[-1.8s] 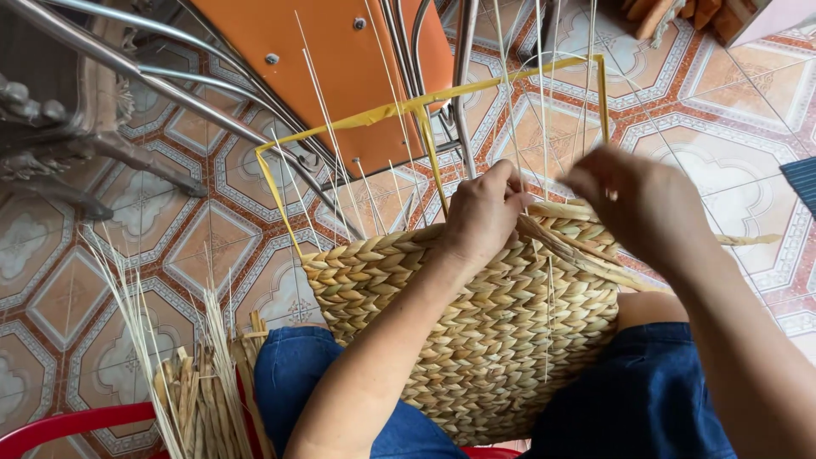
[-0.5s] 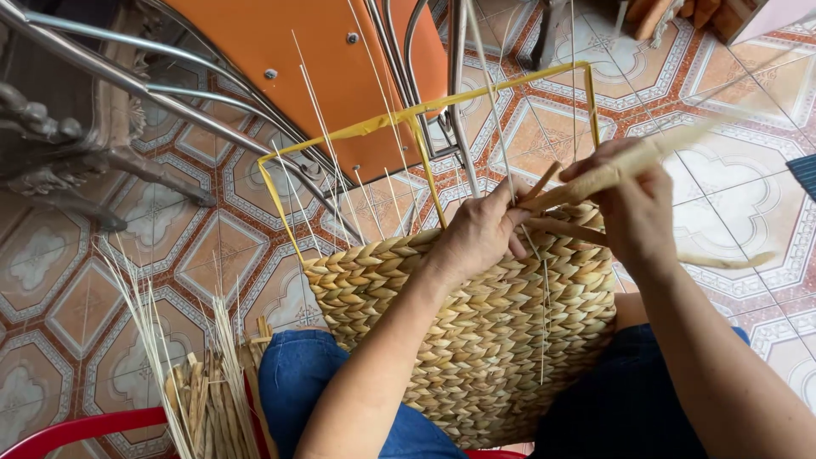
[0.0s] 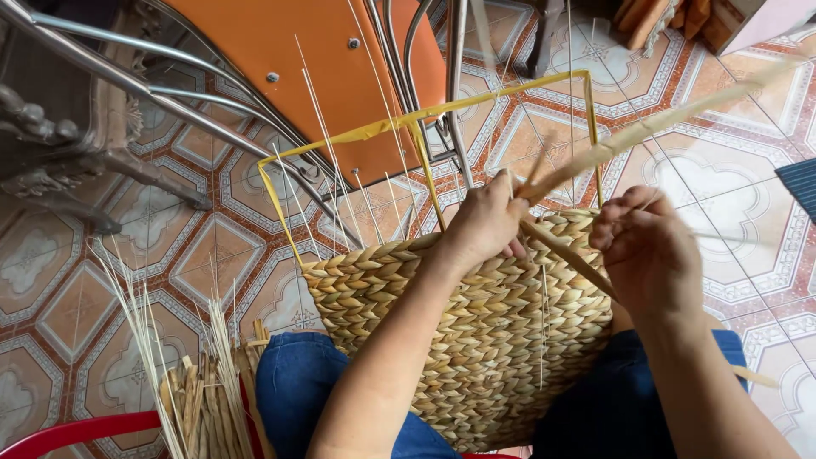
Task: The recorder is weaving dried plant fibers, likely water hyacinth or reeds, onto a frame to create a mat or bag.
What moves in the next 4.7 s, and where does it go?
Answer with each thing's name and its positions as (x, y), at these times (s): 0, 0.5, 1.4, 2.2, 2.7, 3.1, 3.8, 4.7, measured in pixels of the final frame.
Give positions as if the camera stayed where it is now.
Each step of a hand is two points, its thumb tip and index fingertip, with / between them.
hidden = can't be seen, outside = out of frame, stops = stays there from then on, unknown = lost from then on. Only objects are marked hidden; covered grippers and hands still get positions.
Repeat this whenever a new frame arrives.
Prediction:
pale dried fiber strand: (650, 125) (613, 225) (587, 234) (706, 172) (611, 211) (732, 198) (597, 245) (638, 211)
brownish dried fiber strand: (587, 270) (612, 286) (748, 231) (607, 267) (596, 256) (767, 255) (672, 114) (620, 254)
left hand: (526, 200)/(525, 200) (540, 213)/(546, 204) (551, 207)/(549, 204) (543, 202)/(548, 200) (539, 203)/(525, 201) (568, 207)/(567, 206) (555, 194)/(551, 184) (555, 201)/(546, 191)
right hand: (639, 211)/(634, 200) (575, 229)/(585, 198) (600, 226)/(606, 219) (588, 205)/(596, 184) (610, 222)/(629, 212) (596, 216)/(603, 206) (627, 176)/(615, 179) (608, 211)/(608, 199)

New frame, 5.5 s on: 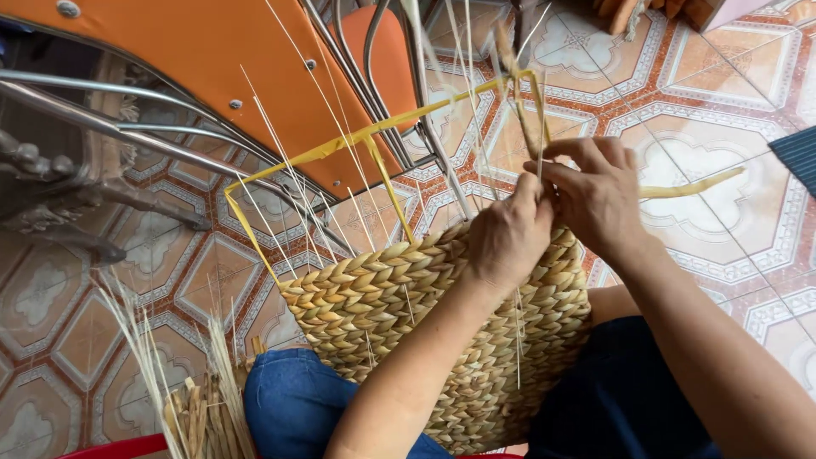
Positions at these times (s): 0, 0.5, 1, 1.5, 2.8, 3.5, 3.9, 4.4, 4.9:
pale dried fiber strand: (669, 191) (643, 208) (619, 224) (704, 205) (533, 143) (525, 305) (551, 276) (557, 271) (598, 274)
brownish dried fiber strand: (523, 115) (536, 108) (682, 142) (547, 120) (652, 162) (503, 136) (571, 104) (511, 205) (445, 224)
left hand: (552, 196)/(539, 190) (544, 189)/(544, 190) (578, 194)/(563, 173) (565, 175)/(564, 178) (565, 209)/(539, 198) (523, 234)/(547, 227) (554, 184)/(541, 178) (504, 204)/(490, 204) (543, 233)/(544, 215)
right hand: (544, 182)/(534, 167) (565, 152)/(549, 148) (625, 164)/(618, 164) (588, 198)/(588, 185) (575, 202)/(568, 174) (553, 182)/(548, 170) (559, 174)/(553, 172) (544, 180)/(548, 176) (575, 165)/(564, 150)

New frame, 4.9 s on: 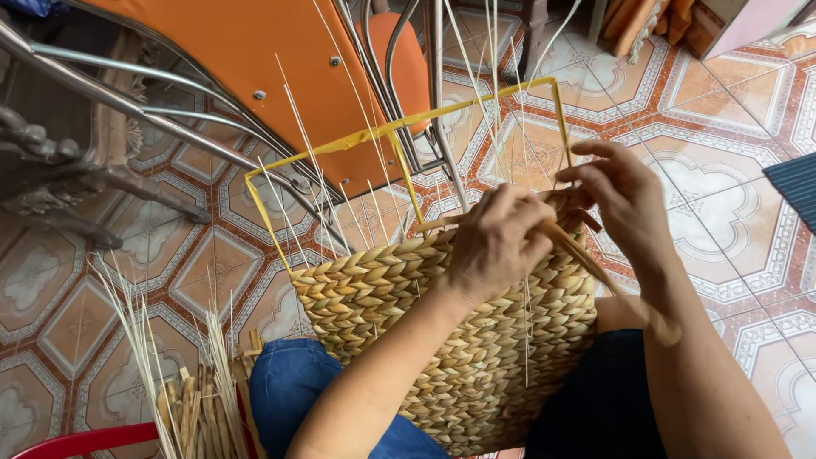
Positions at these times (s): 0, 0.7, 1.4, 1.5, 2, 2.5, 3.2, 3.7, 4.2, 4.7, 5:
pale dried fiber strand: (599, 274) (532, 124) (501, 224) (499, 224) (509, 202) (540, 146) (491, 229) (472, 251) (479, 243) (516, 206) (508, 176)
brownish dried fiber strand: (453, 221) (434, 200) (417, 180) (405, 213) (410, 214) (415, 216) (486, 201) (464, 226) (467, 212) hidden hidden
left hand: (547, 233)/(550, 216) (528, 172)/(531, 179) (485, 216)/(477, 212) (481, 220)/(478, 211) (489, 211)/(496, 202) (519, 184)/(513, 184) (486, 209)/(475, 160) (442, 237)/(431, 234) (431, 240)/(426, 231) (495, 222)/(496, 210) (466, 218)/(471, 209)
right hand: (581, 170)/(571, 155) (548, 180)/(548, 175) (530, 185)/(537, 179) (530, 186)/(537, 178) (523, 205)/(517, 184) (541, 176)/(539, 173) (510, 198)/(514, 185) (512, 174)/(514, 168) (536, 162)/(522, 159) (538, 171)/(533, 164) (504, 211)/(497, 188)

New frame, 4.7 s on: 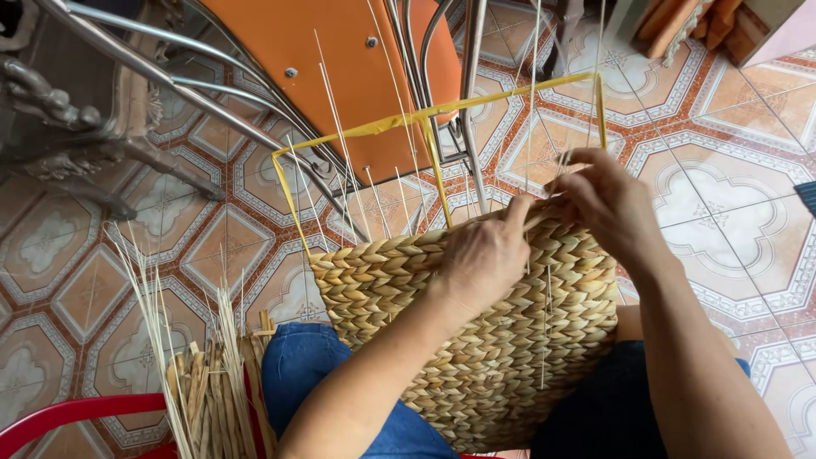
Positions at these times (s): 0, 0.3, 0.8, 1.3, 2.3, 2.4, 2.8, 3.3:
pale dried fiber strand: (542, 210) (537, 179) (530, 125) (558, 120) (521, 214) (519, 213) (494, 194) (497, 197)
left hand: (519, 224)/(520, 213) (494, 219)/(499, 210) (533, 198)/(519, 183) (522, 197)/(521, 197) (510, 242)/(499, 206) (502, 235)/(497, 213) (496, 217)/(479, 212) (519, 223)/(512, 221)
right hand: (569, 175)/(564, 168) (531, 214)/(526, 190) (544, 188)/(544, 179) (551, 185)/(550, 182) (542, 187)/(532, 170) (557, 187)/(545, 175) (513, 200)/(517, 192) (514, 199)/(513, 191)

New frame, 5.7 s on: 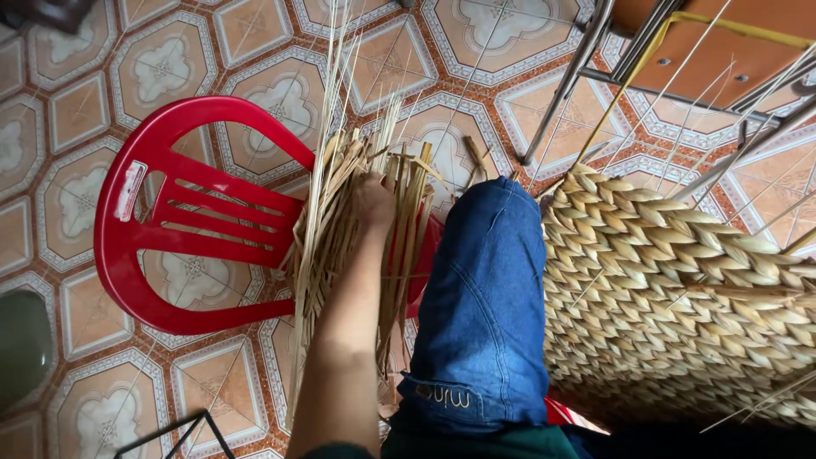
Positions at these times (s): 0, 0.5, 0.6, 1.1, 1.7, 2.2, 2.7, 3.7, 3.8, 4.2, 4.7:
woven fiber panel on yellow frame: hidden hidden hidden (761, 306) (776, 305) (752, 305) (761, 310) (772, 313) (788, 316) (771, 310) (751, 303)
long tapered dried fiber strand: hidden (359, 228) (351, 225) outside (671, 236) (657, 226) (654, 234) (644, 245) (659, 244) (625, 232) (651, 234)
left hand: (387, 183)/(390, 186) (369, 166)/(370, 164) (342, 147)/(345, 146) (785, 260)/outside outside outside outside outside outside (813, 227)/(775, 229) outside

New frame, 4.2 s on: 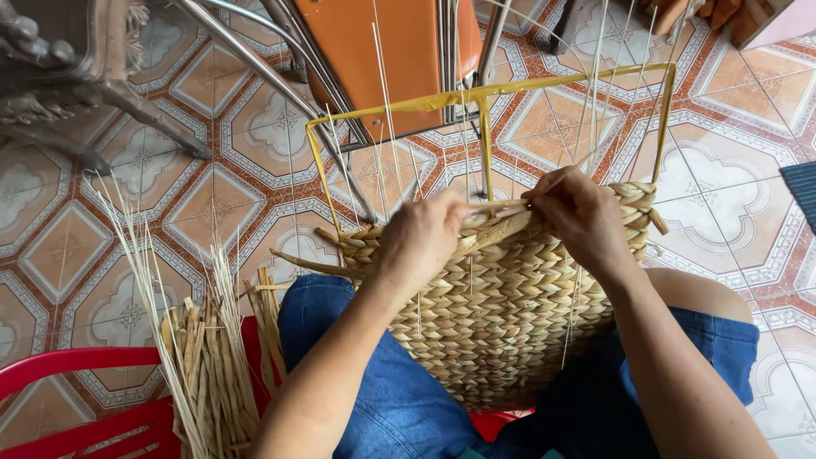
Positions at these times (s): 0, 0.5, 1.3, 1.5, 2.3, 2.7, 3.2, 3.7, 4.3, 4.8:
long tapered dried fiber strand: (376, 272) (404, 258) (399, 279) (386, 283) (379, 240) (405, 200) (406, 215) (372, 238) (358, 263) (376, 281)
left hand: (469, 206)/(458, 216) (538, 256)/(521, 238) (525, 224)/(520, 210) (488, 214)/(473, 214) (482, 226)/(477, 214) (498, 206)/(498, 210) (500, 223)/(491, 213) (516, 251)/(487, 222) (479, 223)/(477, 213) (480, 198)/(479, 198)
right hand: (539, 199)/(536, 196) (538, 194)/(534, 191) (532, 202)/(524, 199) (533, 207)/(519, 203) (507, 219)/(505, 201) (519, 199)/(519, 187) (513, 206)/(503, 205) (523, 194)/(523, 184) (502, 202)/(503, 190) (499, 196)/(496, 193)

